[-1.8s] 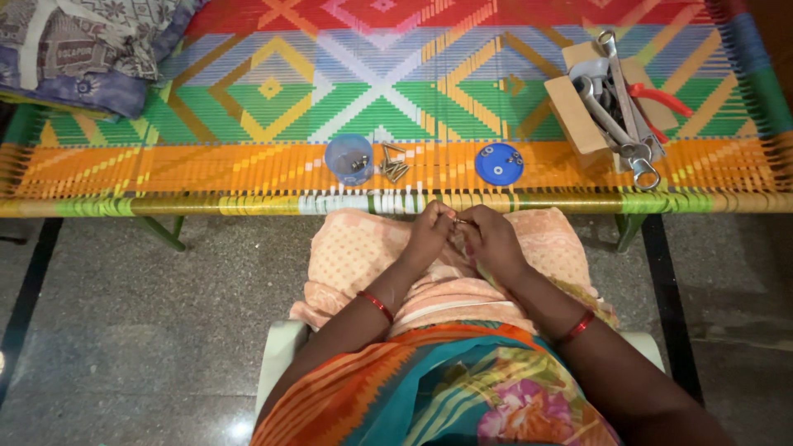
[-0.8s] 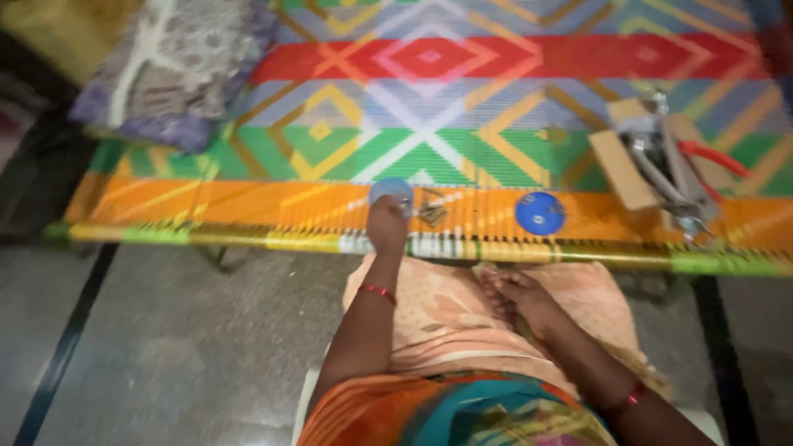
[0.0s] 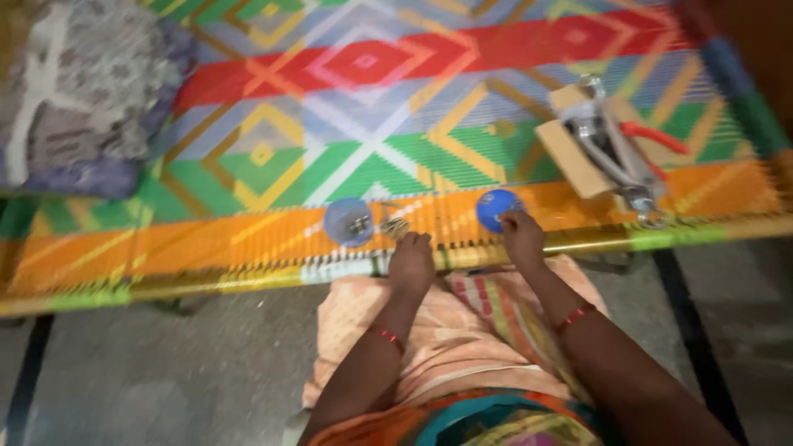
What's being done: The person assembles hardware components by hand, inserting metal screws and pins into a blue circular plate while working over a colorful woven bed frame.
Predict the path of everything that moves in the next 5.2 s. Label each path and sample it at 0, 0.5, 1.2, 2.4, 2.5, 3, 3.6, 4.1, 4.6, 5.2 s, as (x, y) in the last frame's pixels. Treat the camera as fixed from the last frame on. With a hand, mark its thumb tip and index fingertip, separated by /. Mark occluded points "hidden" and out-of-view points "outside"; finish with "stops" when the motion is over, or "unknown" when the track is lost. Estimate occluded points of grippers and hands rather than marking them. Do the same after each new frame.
long metal bolt: hidden hidden hidden hidden hidden (408, 223) (412, 222) (440, 235) (444, 237) (451, 236)
flat silver washer: (495, 223) (495, 223) (495, 223) (495, 223) (495, 223) (495, 223) (482, 233) (483, 220) (451, 224) (455, 223)
left hand: (431, 247)/(432, 239) (389, 255)/(378, 238) (383, 240)/(384, 227) (408, 230)/(405, 228) (406, 228)/(405, 223) (398, 217)/(401, 219) (401, 221)/(408, 219) (425, 234)/(434, 237) (431, 237)/(441, 240) (441, 241)/(445, 246)
right hand: (504, 220)/(503, 215) (483, 229)/(482, 226) (528, 214)/(526, 208) (522, 219)/(514, 215) (520, 222)/(512, 216) (498, 226)/(495, 218) (487, 238)/(481, 231) (484, 220)/(491, 219) (460, 230)/(457, 224) (463, 230)/(462, 225)

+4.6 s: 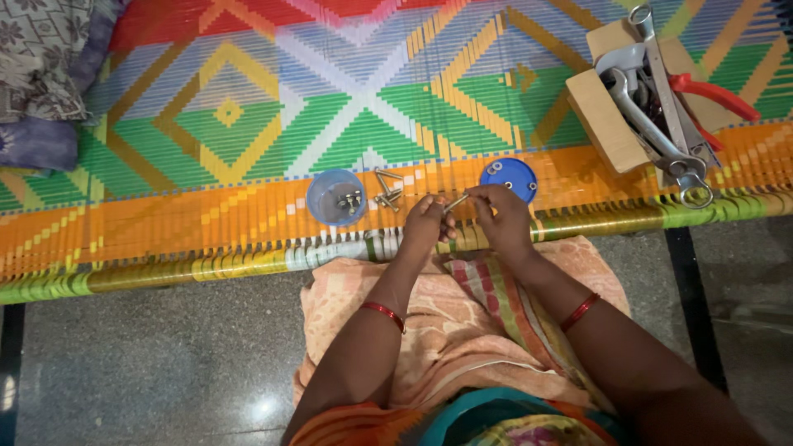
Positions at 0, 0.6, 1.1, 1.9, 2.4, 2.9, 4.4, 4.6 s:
long metal bolt: (456, 202) (464, 201) (461, 197) (462, 193) (465, 197) (463, 201) (473, 214) (472, 214)
flat silver washer: (467, 195) (471, 193) hidden hidden (450, 206) (448, 208) hidden hidden
small metal nut: hidden hidden (501, 182) (493, 186) (489, 189) (478, 195) (487, 215) (486, 213)
left hand: (440, 199)/(451, 203) (451, 205)/(455, 210) (450, 197)/(456, 200) (442, 189)/(450, 195) (447, 191)/(457, 187) (446, 194)/(454, 191) (457, 202)/(468, 198) (456, 207)/(468, 198)
right hand: (476, 197)/(473, 191) (479, 197)/(478, 191) (471, 205)/(469, 199) (506, 198)/(493, 184) (493, 188)/(489, 181) (478, 199)/(475, 191) (484, 219)/(485, 210) (486, 214)/(487, 223)

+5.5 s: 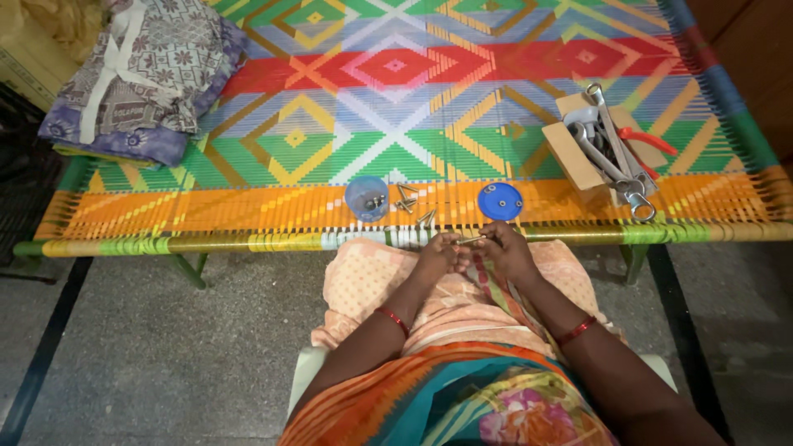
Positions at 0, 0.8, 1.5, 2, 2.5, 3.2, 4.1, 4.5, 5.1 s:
left hand: (456, 245)/(458, 237) (449, 241)/(453, 239) (442, 237)/(447, 240) (444, 242)/(447, 242) (443, 243)/(444, 237) (447, 246)/(448, 238) (453, 254)/(456, 247) (466, 258)/(457, 247) (462, 255)/(462, 250)
right hand: (483, 242)/(483, 234) (481, 241)/(481, 235) (477, 244)/(476, 237) (471, 246)/(472, 238) (472, 246)/(471, 237) (470, 247)/(473, 238) (466, 250)/(462, 242) stops

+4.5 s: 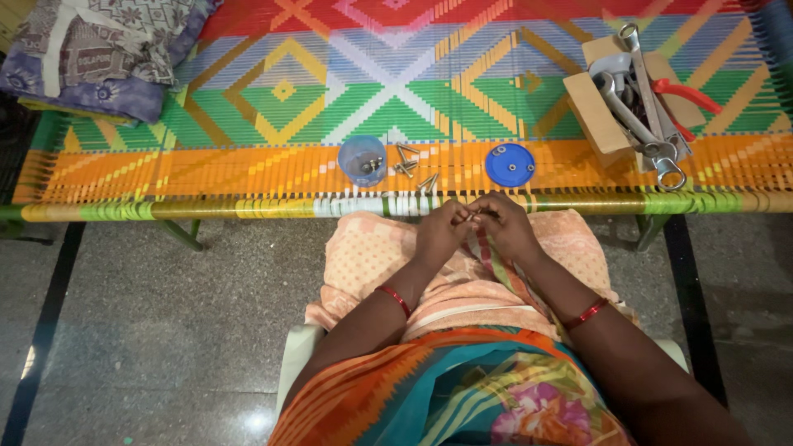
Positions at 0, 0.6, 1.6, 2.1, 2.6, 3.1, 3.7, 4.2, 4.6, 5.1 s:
long metal bolt: (476, 214) (477, 215) (445, 186) (444, 182) (443, 179) (450, 177) (452, 168) stops
long metal bolt: (428, 182) (428, 182) (428, 182) (424, 180) (425, 180) (424, 181) (468, 184) (458, 188) stops
left hand: (474, 227)/(464, 215) (469, 223)/(469, 218) (412, 176)/(410, 170) (421, 178)/(421, 172) (423, 180)/(428, 175) (421, 180)/(424, 177) (444, 188)/(451, 185) (449, 195)/(455, 192) stops
right hand: (478, 217)/(472, 210) (478, 218)/(474, 206) (453, 191)/(450, 185) (431, 190)/(429, 185) (455, 181)/(449, 170) (459, 186)/(458, 177) (482, 186)/(481, 179) (473, 186)/(474, 181) stops

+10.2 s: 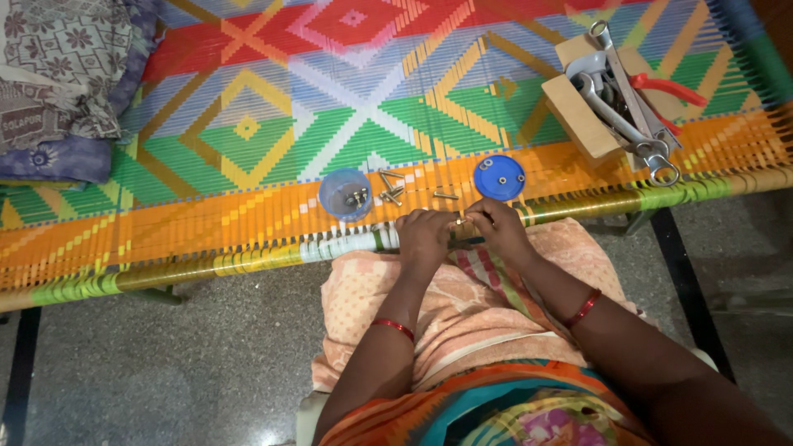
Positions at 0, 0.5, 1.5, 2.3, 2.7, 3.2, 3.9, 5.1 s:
long metal bolt: (461, 221) (459, 220) (470, 215) (476, 206) (477, 205) (473, 219) (464, 223) (470, 215)
right hand: (470, 216)/(470, 214) (468, 220)/(468, 215) (469, 221)/(470, 187) (477, 211)/(477, 199) (481, 209)/(478, 201) (484, 205)/(485, 204) (464, 226)/(460, 219) (476, 214)/(473, 207)

